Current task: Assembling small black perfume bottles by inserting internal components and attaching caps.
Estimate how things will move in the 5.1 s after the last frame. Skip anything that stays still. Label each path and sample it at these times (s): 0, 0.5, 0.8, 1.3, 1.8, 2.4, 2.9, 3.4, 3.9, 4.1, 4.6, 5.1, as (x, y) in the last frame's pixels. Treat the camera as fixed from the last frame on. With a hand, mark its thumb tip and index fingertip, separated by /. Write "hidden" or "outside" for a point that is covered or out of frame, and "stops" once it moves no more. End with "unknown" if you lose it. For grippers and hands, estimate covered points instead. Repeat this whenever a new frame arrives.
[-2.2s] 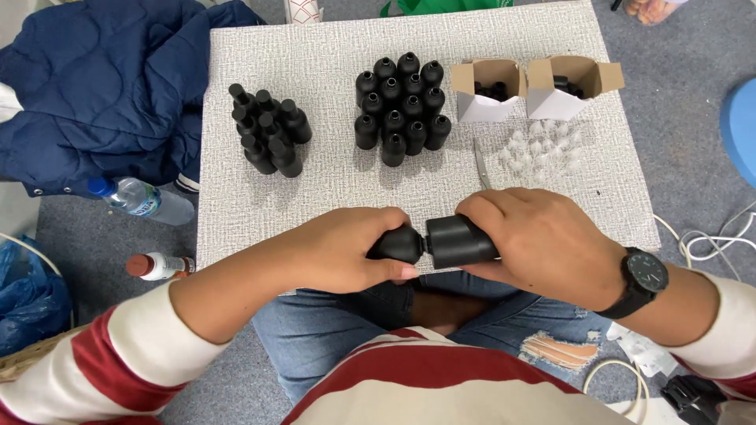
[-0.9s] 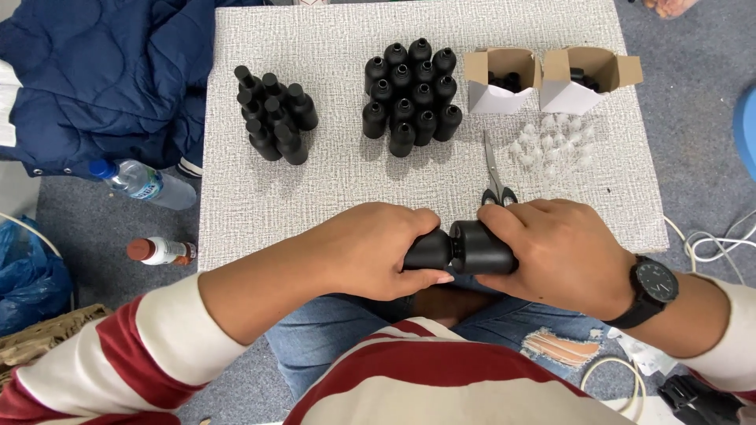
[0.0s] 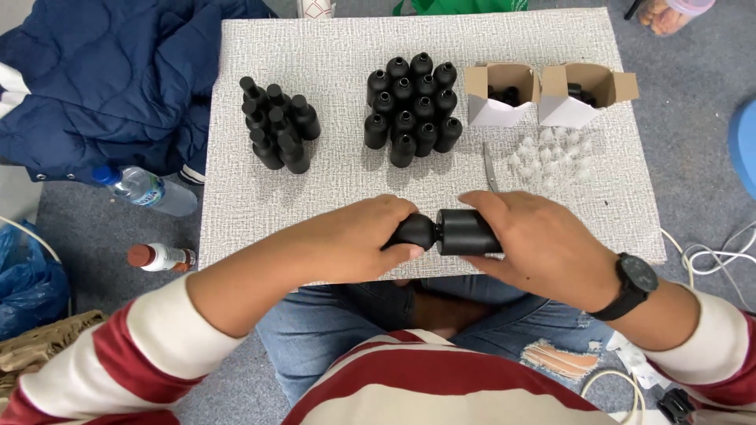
small black perfume bottle: (408, 234) (420, 232) (429, 241) (427, 232) (399, 237) (417, 241) (424, 241) (423, 242) (424, 244) (413, 249) (376, 217) (387, 208)
black cylindrical pressing tool: (475, 231) (487, 227) (491, 236) (480, 230) (458, 240) (494, 240) (497, 245) (486, 251) (483, 259) (474, 271) (475, 193) (476, 176)
left hand: (410, 252)/(408, 234) (426, 265)/(409, 242) (431, 269)/(418, 244) (422, 249)/(414, 227) (402, 258)/(400, 225) (432, 268)/(420, 236) (429, 269)/(418, 242) (414, 264)/(415, 233) (409, 259)/(424, 226) (398, 256)/(420, 229) (400, 234)/(390, 209) (389, 207)/(389, 186)
right hand: (477, 258)/(468, 198) (490, 234)/(476, 184) (495, 239)/(486, 202) (477, 248)/(478, 210) (452, 267)/(447, 223) (469, 251)/(473, 200) (486, 266)/(481, 209) (468, 280)/(472, 245) (464, 282)/(466, 270) (451, 278)/(453, 279) (465, 205)/(480, 178) (451, 184)/(498, 146)

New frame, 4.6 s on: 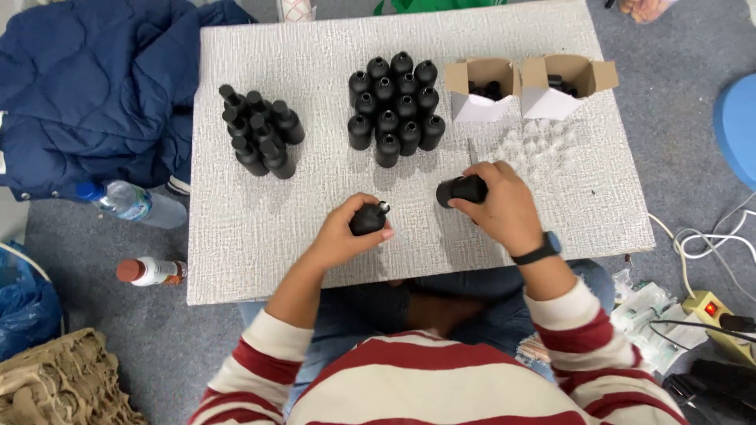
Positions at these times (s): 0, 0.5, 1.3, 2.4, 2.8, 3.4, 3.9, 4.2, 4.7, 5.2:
small black perfume bottle: (367, 218) (376, 210) (423, 204) (423, 222) (424, 227) (427, 217) (431, 225) (427, 224) (428, 230) (430, 237)
black cylindrical pressing tool: (461, 191) (454, 175) stops
left hand: (392, 235)/(382, 210) (378, 208)/(378, 187) (398, 180)/(425, 159) (428, 236)/(422, 185) (438, 245)/(426, 189) (435, 236)/(424, 182) (428, 234)/(430, 182) (430, 235)/(425, 184) (438, 252)/(429, 194) (426, 242)/(430, 193)
right hand: (457, 204)/(470, 176) (440, 183)/(484, 143) (431, 234)/(445, 176) (434, 249)/(458, 185) (433, 245)/(449, 199) (447, 235)/(455, 190) (459, 233)/(468, 200) (459, 235)/(464, 200) (442, 259)/(469, 213) (452, 258)/(467, 222)

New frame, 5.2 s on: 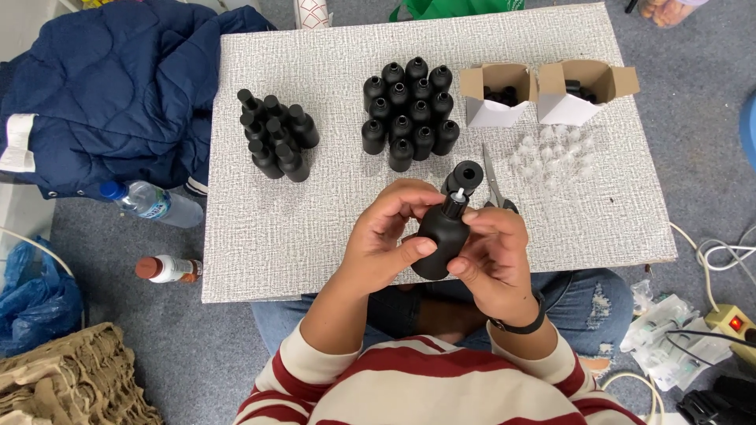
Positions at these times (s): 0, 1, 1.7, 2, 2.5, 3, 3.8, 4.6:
small black perfume bottle: (441, 240) (444, 232) (436, 231) (438, 228) (419, 215) (371, 209) (351, 220) (382, 216)
left hand: (437, 244)/(441, 196) (443, 234)/(438, 197) (443, 237)/(432, 192) (424, 211)/(429, 189) (430, 216)/(430, 192) (350, 192)/(367, 181) (321, 187)/(366, 187) (376, 219)/(384, 194)
right hand: (463, 261)/(478, 225) (469, 244)/(479, 208) (468, 240)/(465, 211) (449, 246)/(459, 202) (444, 221)/(432, 203) (544, 114)/(546, 101) (501, 87)/(486, 82) (496, 91)/(485, 83)

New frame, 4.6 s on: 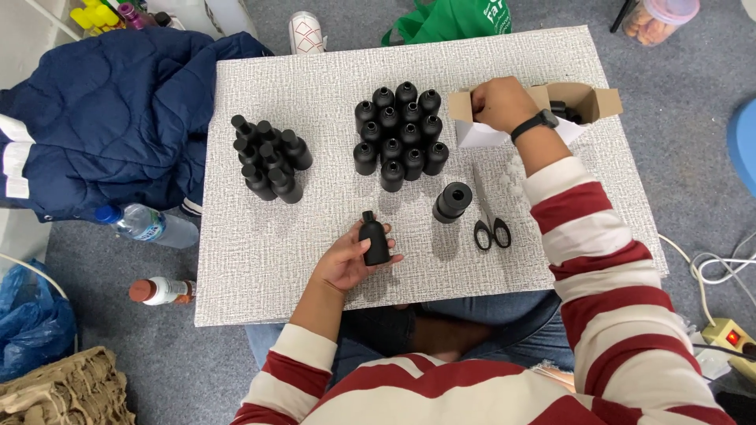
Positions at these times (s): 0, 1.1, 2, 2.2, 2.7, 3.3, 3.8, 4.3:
small black perfume bottle: (373, 241) (384, 229) (384, 230) (381, 231) (378, 224) (384, 234) (378, 229) (379, 228)
left hand: (367, 244)/(375, 218) (397, 242)/(373, 219) (367, 221)/(371, 212) (364, 221)/(368, 214) (392, 239)/(370, 212) (364, 226)/(385, 218) stops

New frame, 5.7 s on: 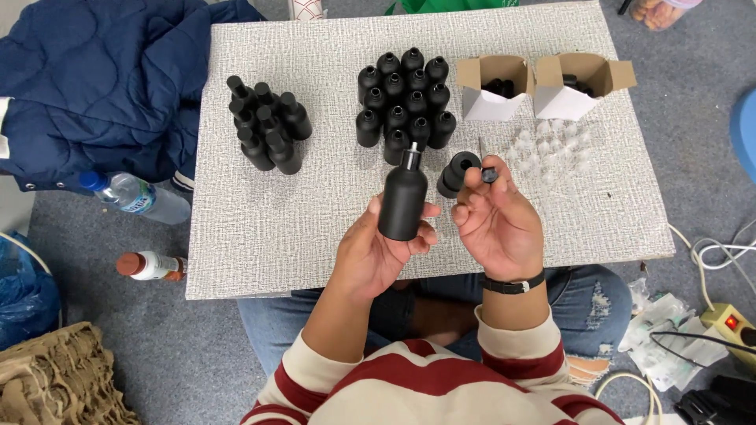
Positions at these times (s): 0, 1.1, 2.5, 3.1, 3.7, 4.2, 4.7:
small black perfume bottle: (403, 199) (397, 213) (423, 216) stops
small black spray cap: (489, 175) (486, 199) (483, 189) (480, 193) (477, 195) stops
left hand: (371, 202)/(409, 186) (404, 241)/(376, 199) (423, 235)/(410, 211) (424, 236)/(413, 216) stops
right hand: (502, 181)/(489, 158) (493, 205)/(491, 183) (493, 195)/(495, 178) (490, 198)/(493, 186) (486, 198)/(488, 186) (484, 195)/(485, 183) (481, 195)/(482, 184)

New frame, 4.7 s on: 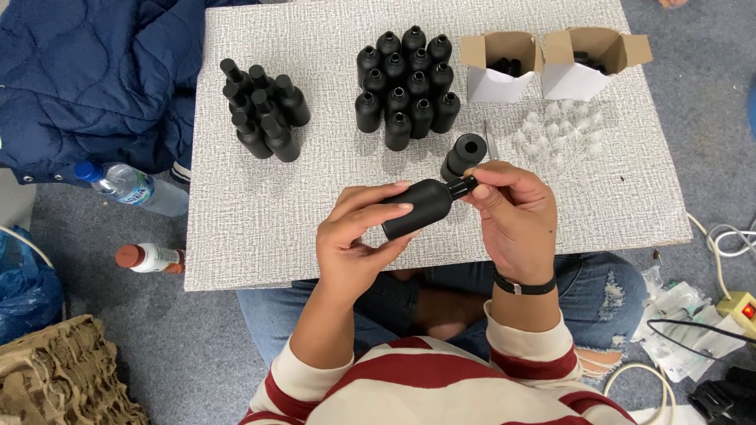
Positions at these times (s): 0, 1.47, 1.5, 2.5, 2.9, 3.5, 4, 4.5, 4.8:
small black perfume bottle: (418, 208) (412, 221) (412, 221) (408, 230) (407, 226) (403, 185) (417, 192) (417, 207) (419, 210)
small black spray cap: (469, 183) (437, 188) (437, 188) (430, 197) (427, 195) (400, 147) (417, 145) (407, 153) (413, 153)
left hand: (419, 228)/(409, 205) (431, 245)/(411, 200) (431, 245)/(411, 200) (428, 252)/(407, 207) (425, 250)/(404, 206) (412, 206)/(396, 162) (405, 175)/(409, 153) (414, 175)/(421, 162) (406, 173)/(425, 165)
right hand: (479, 186)/(479, 173) (445, 189)/(438, 186) (443, 189)/(437, 188) (441, 183)/(433, 208) (439, 179)/(432, 203) (422, 217)/(412, 180) (424, 216)/(420, 181) (423, 230)/(413, 198) (444, 221)/(414, 202)

